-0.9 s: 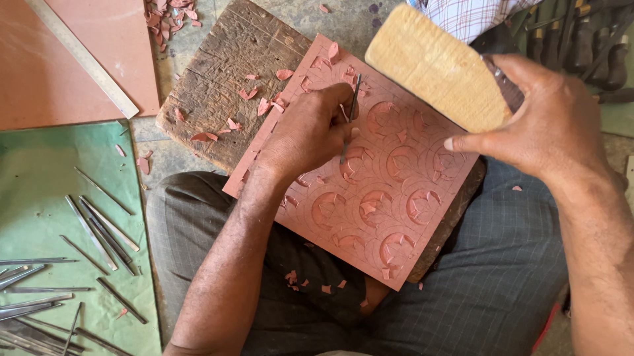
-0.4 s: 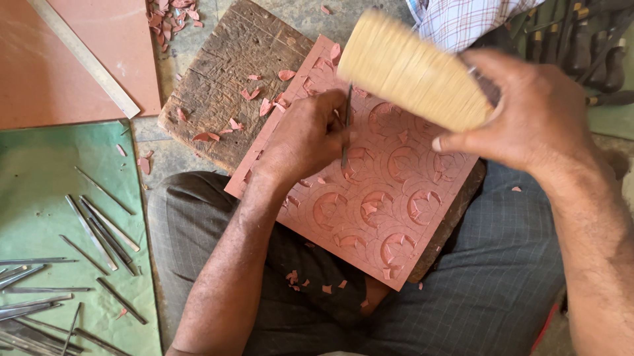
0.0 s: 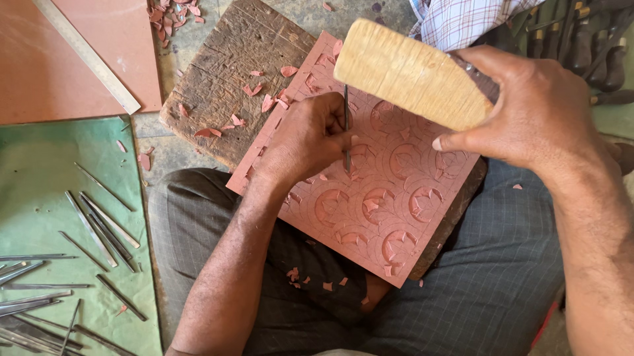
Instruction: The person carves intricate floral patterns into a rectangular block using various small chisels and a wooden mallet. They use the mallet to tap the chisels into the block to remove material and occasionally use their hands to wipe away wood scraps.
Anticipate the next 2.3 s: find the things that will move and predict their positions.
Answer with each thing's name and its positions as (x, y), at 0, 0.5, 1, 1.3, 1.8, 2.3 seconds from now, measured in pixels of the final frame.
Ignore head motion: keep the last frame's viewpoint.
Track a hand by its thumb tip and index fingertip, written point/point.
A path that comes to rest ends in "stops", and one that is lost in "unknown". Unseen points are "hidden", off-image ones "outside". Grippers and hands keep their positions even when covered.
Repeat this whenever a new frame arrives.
wooden block mallet: (416, 75) (523, 111) (567, 239) (584, 291) stops
thin metal chisel: (347, 127) (354, 150) (323, 162) (290, 144) (294, 137) (329, 152)
left hand: (353, 141)/(340, 132) (354, 169)/(354, 161) (318, 186)/(319, 170) (288, 162)/(279, 157) (313, 161)/(311, 157) (336, 143)/(325, 135)
right hand: (442, 148)/(465, 61) (504, 192)/(564, 123) (556, 261)/(543, 247) (588, 272)/(563, 265) (587, 271)/(567, 267) (587, 273)/(575, 261)

